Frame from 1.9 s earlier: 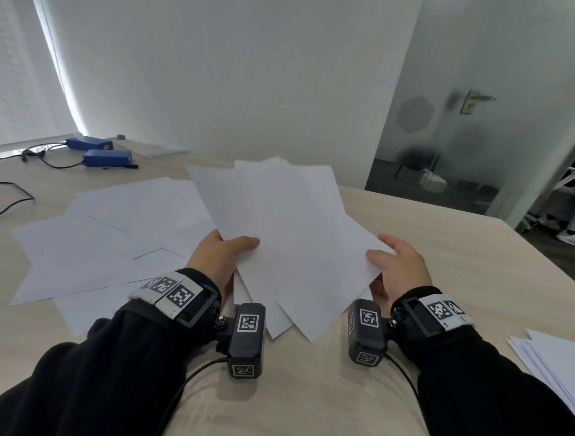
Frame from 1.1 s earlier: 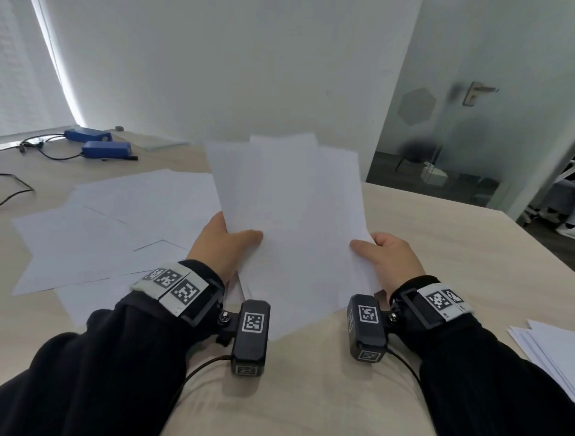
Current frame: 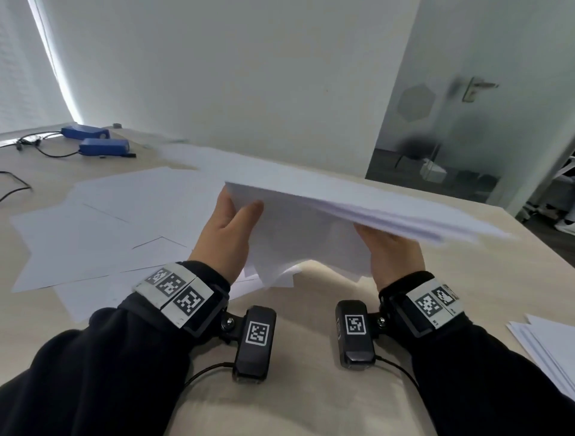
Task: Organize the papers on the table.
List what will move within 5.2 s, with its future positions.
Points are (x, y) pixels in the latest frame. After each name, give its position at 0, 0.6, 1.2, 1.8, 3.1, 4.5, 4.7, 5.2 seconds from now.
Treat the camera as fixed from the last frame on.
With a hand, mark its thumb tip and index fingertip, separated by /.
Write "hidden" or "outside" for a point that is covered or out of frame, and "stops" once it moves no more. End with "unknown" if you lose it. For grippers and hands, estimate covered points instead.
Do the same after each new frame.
bunch of white paper sheets: (314, 211) (320, 163) (326, 193) (380, 217) (338, 233) (354, 224) (395, 226) (415, 252)
left hand: (256, 202)/(260, 190) (261, 209)/(269, 197) (270, 240)/(282, 225) (246, 244)/(244, 243) (268, 253)/(256, 223) (271, 250)/(264, 231) (269, 247)/(266, 234) (303, 246)/(295, 243)
right hand: (356, 226)/(352, 225) (363, 210)/(360, 207) (346, 237)/(344, 233) (390, 239)/(385, 236) (350, 246)/(344, 244) (367, 257)/(366, 260) (408, 263)/(408, 267) (486, 313)/(480, 298)

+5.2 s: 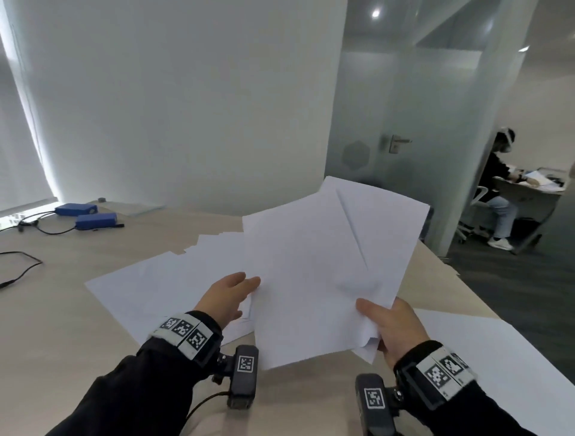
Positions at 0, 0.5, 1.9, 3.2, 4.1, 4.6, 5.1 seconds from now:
bunch of white paper sheets: (323, 274) (397, 293) (497, 344) stops
bunch of white paper sheets: hidden hidden (253, 283) (206, 304) (231, 321) (249, 312) (256, 320)
left hand: (257, 279)/(254, 278) (295, 276)/(297, 261) (442, 379)/(442, 369) outside/(187, 407) (178, 319)/(163, 321) (200, 316)/(177, 322) (226, 323)/(191, 308)
right hand: (358, 302)/(355, 295) (386, 328)/(382, 315) outside/(573, 378) (237, 345)/(231, 323) (270, 310)/(284, 291) (293, 344)/(303, 325) (291, 343)/(307, 327)

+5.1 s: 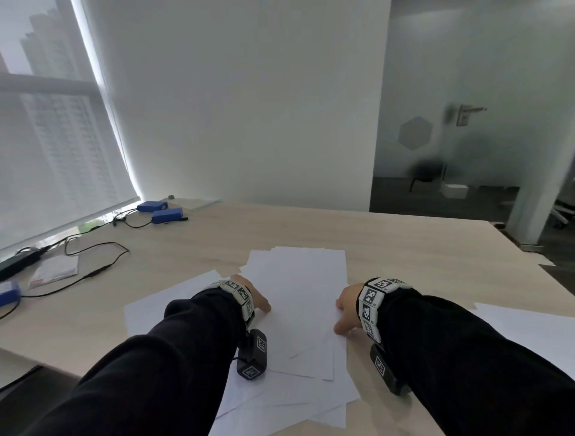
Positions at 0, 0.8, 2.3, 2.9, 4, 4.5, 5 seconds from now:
bunch of white paper sheets: (298, 306) (309, 306) (319, 313) (323, 247) (365, 260) outside outside
left hand: (271, 308)/(241, 292) (288, 299)/(264, 293) (284, 289)/(274, 296) (278, 244)/(277, 231) (313, 271)/(328, 261) (507, 371)/(523, 359) (490, 341)/(483, 342)
right hand: (333, 330)/(351, 316) (330, 308)/(346, 308) (349, 288)/(356, 290) (362, 246)/(362, 235) (421, 270)/(414, 259) outside outside

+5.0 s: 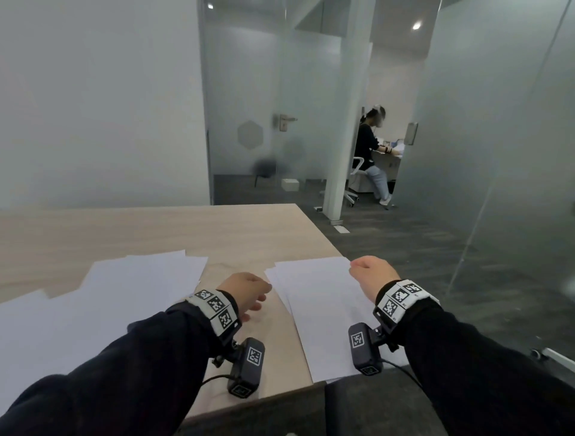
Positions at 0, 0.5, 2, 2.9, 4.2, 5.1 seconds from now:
bunch of white paper sheets: (139, 292) (138, 302) (132, 299) (214, 237) (93, 320) (80, 309)
left hand: (269, 283)/(268, 286) (129, 285)/(128, 284) (94, 317)/(86, 300) (60, 328)/(62, 313) (4, 335)/outside (7, 319)/(24, 311)
right hand: (353, 269)/(349, 265) (211, 265)/(214, 269) (169, 274)/(182, 285) (245, 255)/(246, 254) (162, 309)/(168, 305) (142, 269)/(148, 303)

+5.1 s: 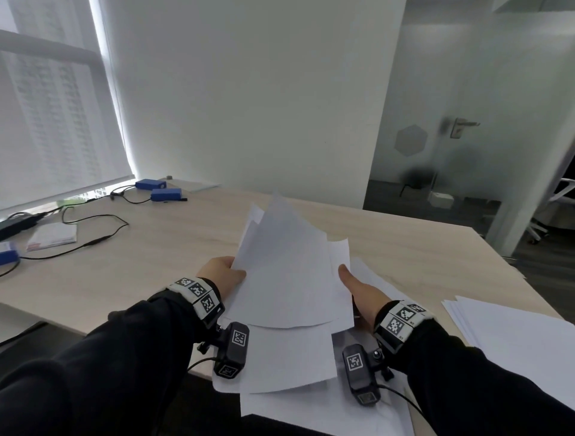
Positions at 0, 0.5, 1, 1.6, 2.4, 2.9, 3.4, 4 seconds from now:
bunch of white paper sheets: (287, 283) (291, 253) (295, 217) (317, 209) (312, 242) (315, 247) (393, 275) outside
left hand: (241, 273)/(249, 270) (236, 236)/(244, 232) (248, 217)/(256, 211) (274, 238)/(272, 225) (286, 242)/(278, 227) (289, 271)/(288, 257) (349, 277)/(351, 262) (536, 382)/(501, 337)
right hand: (334, 264)/(329, 295) (343, 286)/(337, 277) (340, 254)/(334, 249) (354, 241)/(356, 229) (354, 247)/(356, 232) (355, 279)/(343, 263) (455, 291)/(447, 270) outside

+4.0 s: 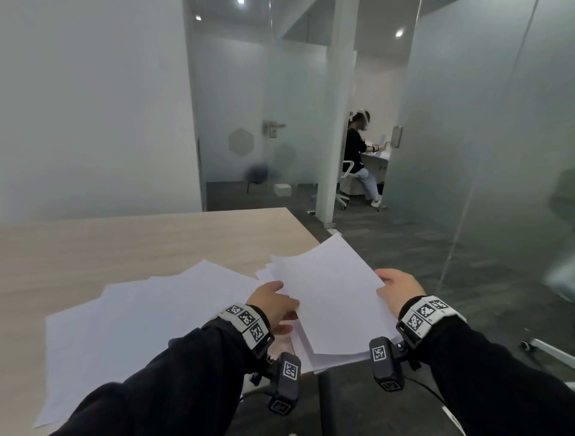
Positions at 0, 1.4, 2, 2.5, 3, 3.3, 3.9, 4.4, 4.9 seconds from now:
bunch of white paper sheets: (337, 297) (292, 287) stops
bunch of white paper sheets: (144, 324) (125, 351) (142, 338) (146, 336) (149, 337) (151, 339) (155, 338) (143, 350) (137, 304)
left hand: (297, 305)/(283, 283) (48, 327)/(29, 338) (75, 301)/(65, 314) (88, 312)/(73, 326) (100, 309)/(85, 318) (109, 308)/(89, 318) (120, 296)/(105, 306) (104, 326)/(89, 326) (82, 312)/(78, 306)
right hand: (385, 292)/(374, 275) (188, 270)/(201, 275) (195, 269)/(201, 273) (193, 273)/(200, 278) (192, 272)/(200, 276) (195, 274)/(203, 277) (200, 276)/(204, 277) (190, 278)/(195, 281) (208, 259)/(212, 256)

